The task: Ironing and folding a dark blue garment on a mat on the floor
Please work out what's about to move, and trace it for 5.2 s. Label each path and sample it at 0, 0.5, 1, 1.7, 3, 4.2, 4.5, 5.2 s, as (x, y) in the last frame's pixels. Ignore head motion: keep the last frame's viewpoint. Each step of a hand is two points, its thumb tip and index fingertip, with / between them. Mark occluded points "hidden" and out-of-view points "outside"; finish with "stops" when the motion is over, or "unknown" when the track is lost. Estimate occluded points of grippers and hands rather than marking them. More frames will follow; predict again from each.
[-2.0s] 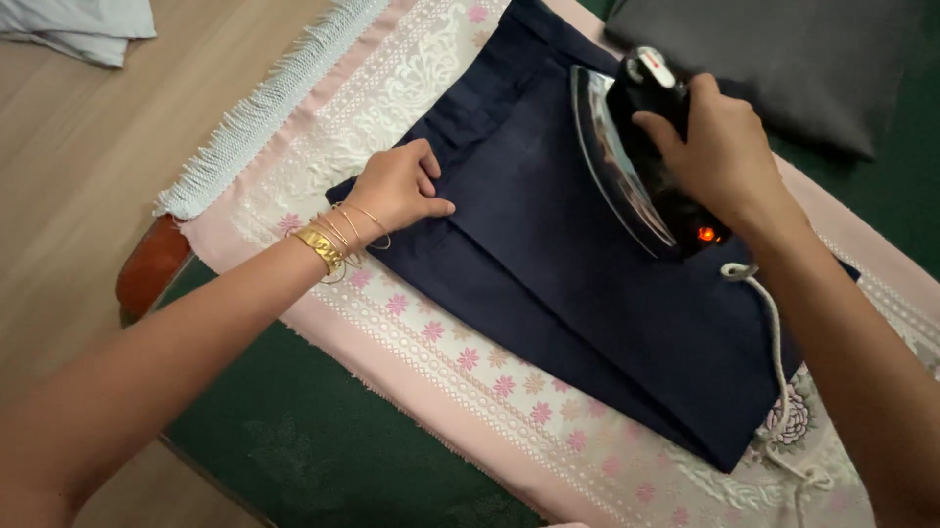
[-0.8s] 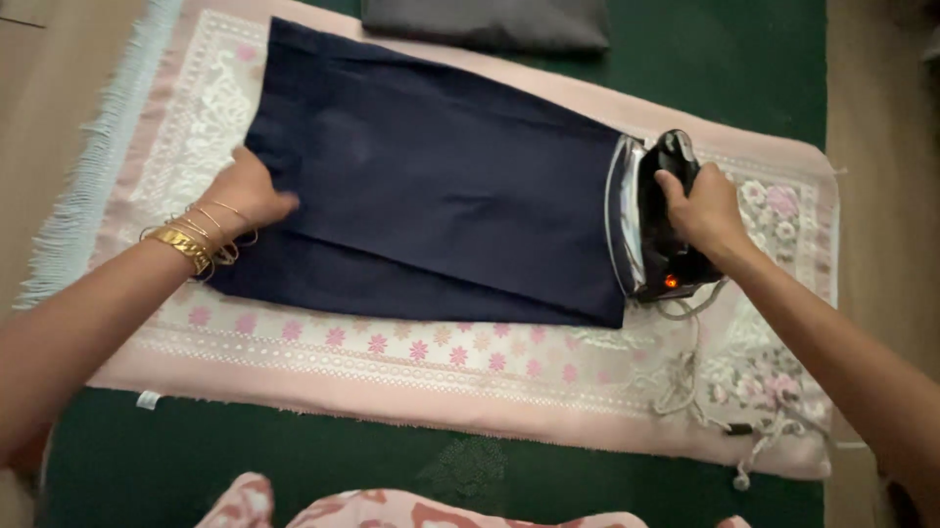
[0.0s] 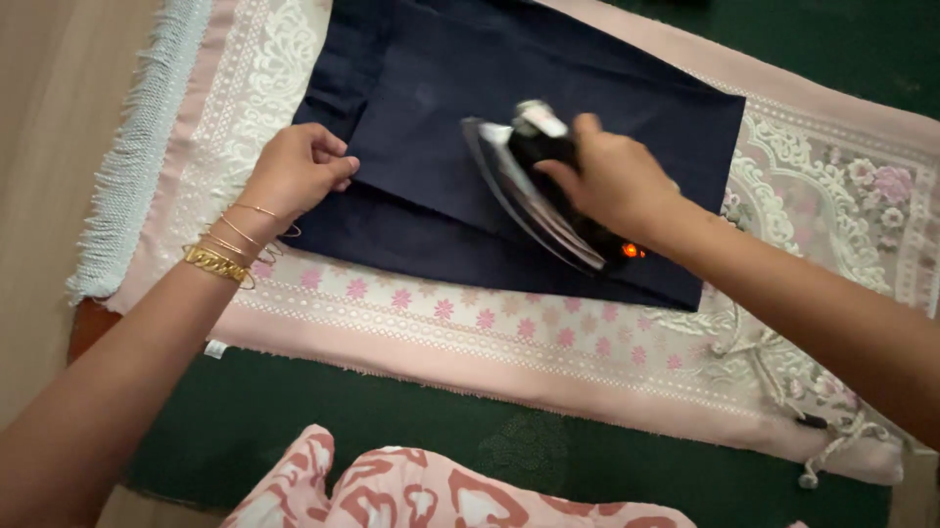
black and chrome clothes iron: (546, 188) (649, 260) (654, 261) (651, 264) (644, 254) (785, 193) (660, 177) (751, 280)
right hand: (544, 171)/(585, 147) (637, 225)/(686, 224) (630, 188)/(670, 186) (639, 195)/(673, 185) (662, 243)/(686, 238) (815, 166)/(859, 174) (683, 161)/(720, 149) (780, 256)/(810, 269)

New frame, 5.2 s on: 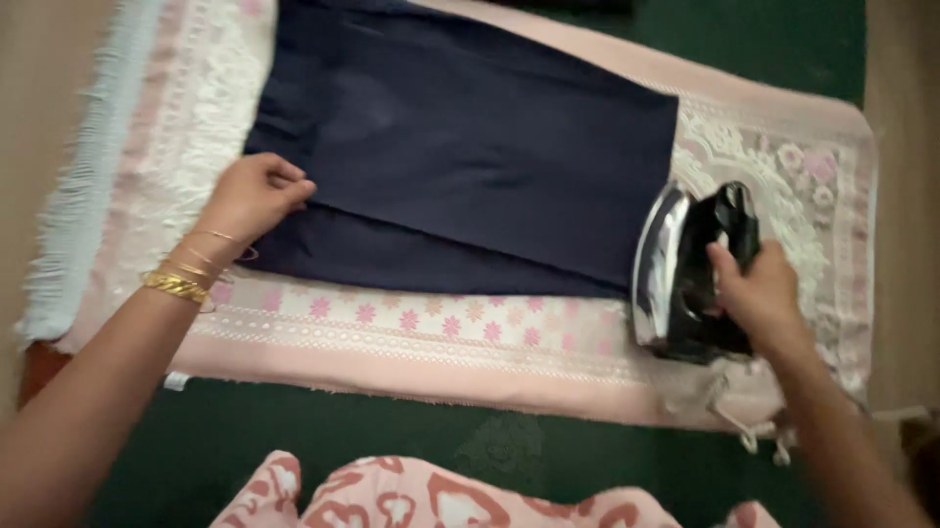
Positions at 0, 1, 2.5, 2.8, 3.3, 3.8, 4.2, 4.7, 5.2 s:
black and chrome clothes iron: (696, 273) (408, 54) (341, 138) (328, 141) (325, 171) (323, 187) (304, 210) (313, 203) (317, 240)
left hand: (311, 187)/(301, 182) (273, 192)/(237, 172) (235, 197)/(221, 198) (231, 201)/(221, 207) (216, 200)/(214, 203) (215, 201)/(214, 208) (160, 184)/(152, 180) (163, 178)/(156, 169) (140, 165)/(136, 157)
right hand: (718, 247)/(747, 257) (399, 22)/(430, 2) (340, 104)/(373, 84) (324, 120)/(355, 97) (322, 150)/(349, 124) (322, 167)/(349, 146) (316, 202)/(346, 176) (313, 188)/(342, 167) (326, 233)/(354, 211)

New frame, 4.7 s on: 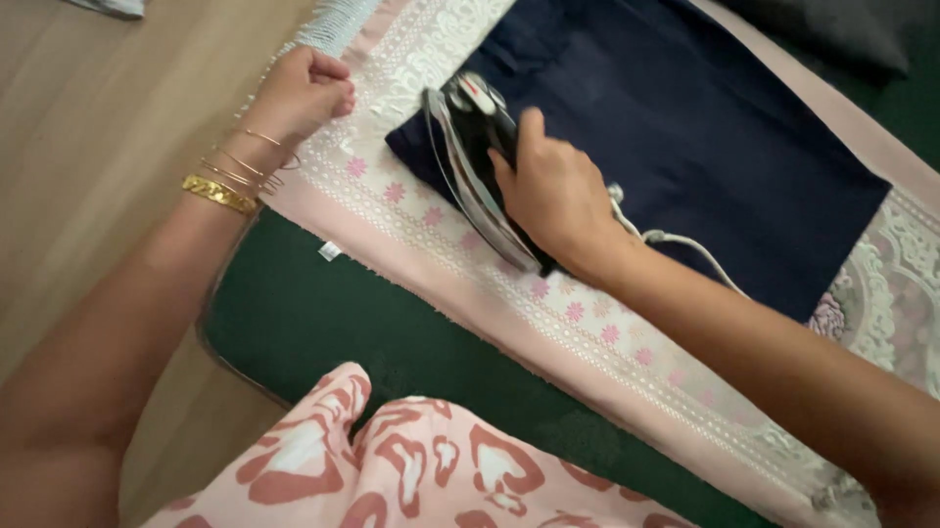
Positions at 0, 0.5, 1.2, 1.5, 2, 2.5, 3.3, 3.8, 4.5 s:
black and chrome clothes iron: (485, 170) (475, 210) (652, 200) (622, 148) (652, 116) (639, 104) (788, 321) (740, 132) (714, 149)
left hand: (347, 90)/(344, 78) (333, 70)/(332, 60) (492, 136)/(449, 92) (492, 130)/(458, 93) (495, 134)/(452, 103) (499, 142)/(461, 97) (494, 146)/(457, 95) (480, 140)/(452, 98) (481, 143)/(444, 92)
right hand: (491, 156)/(529, 144) (486, 206)/(522, 194) (666, 181)/(708, 186) (635, 131)/(679, 127) (665, 93)/(708, 88) (658, 79)/(703, 60) (803, 311)/(844, 319) (772, 105)/(816, 105) (743, 135)/(786, 136)

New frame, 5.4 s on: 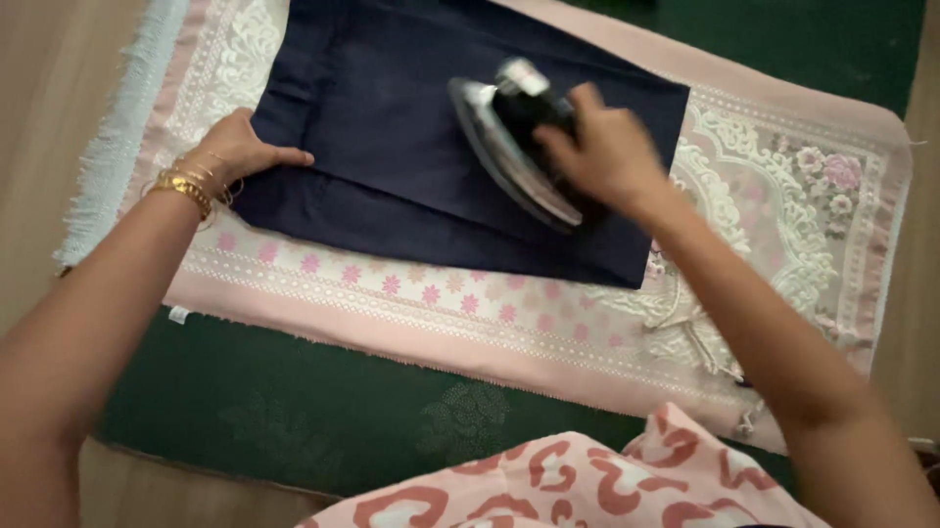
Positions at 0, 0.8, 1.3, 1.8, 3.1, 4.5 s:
black and chrome clothes iron: (526, 147) (723, 248) outside outside hidden hidden
dark blue garment: (448, 144) (448, 144) (448, 144) (448, 144) (380, 116) (500, 153)
left hand: (308, 164)/(256, 129) (304, 165)/(258, 141) (293, 151)/(266, 150) unknown
right hand: (545, 132)/(578, 112) (732, 229)/(767, 227) outside outside (416, 32)/(428, 31) (642, 210)/(645, 220)

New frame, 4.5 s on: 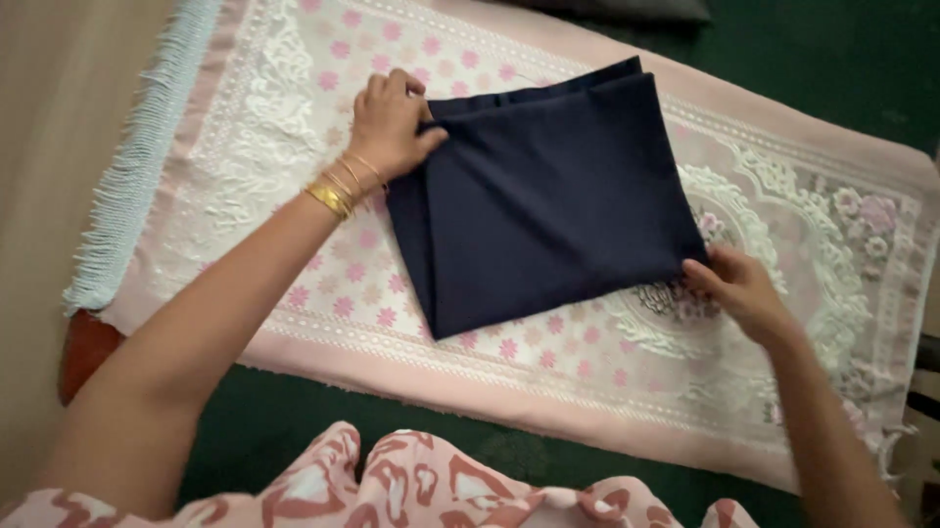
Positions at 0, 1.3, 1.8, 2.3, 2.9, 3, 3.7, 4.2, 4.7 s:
black and chrome clothes iron: hidden outside outside (880, 335) (737, 277) (739, 285) (645, 167) (695, 191) (673, 264)
left hand: (441, 134)/(423, 124) (514, 305)/(515, 269) (566, 276)/(573, 235) (448, 198)/(455, 152) (449, 210)/(452, 148) (449, 213)/(452, 151) (448, 210)/(449, 146) (443, 208)/(443, 145) (439, 195)/(438, 142)
right hand: (687, 261)/(687, 269) outside unknown

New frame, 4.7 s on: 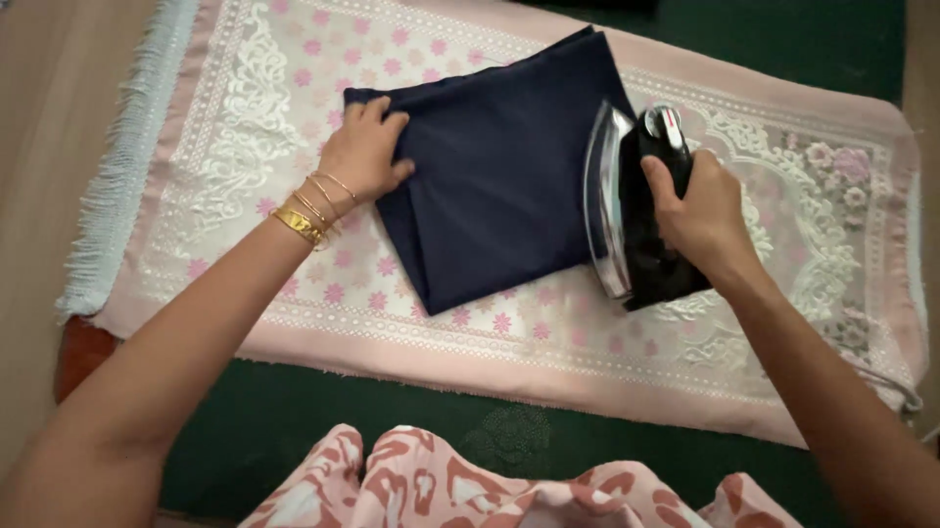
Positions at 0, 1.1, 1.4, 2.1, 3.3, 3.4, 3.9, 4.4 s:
black and chrome clothes iron: (646, 208) (478, 150) (480, 189) (486, 293) (614, 202) (640, 219) (633, 128) (610, 125)
left hand: (407, 165)/(400, 110) (377, 69)/(372, 78) (376, 63)/(366, 75) (391, 102)/(379, 99) (389, 99)/(370, 92) stops
right hand: (644, 158)/(670, 178) (463, 138)/(495, 116) (463, 189)/(491, 159) (498, 316)/(514, 284) (625, 165)/(660, 165) (654, 184)/(689, 188) (641, 95)/(650, 111) (614, 76)/(651, 76)

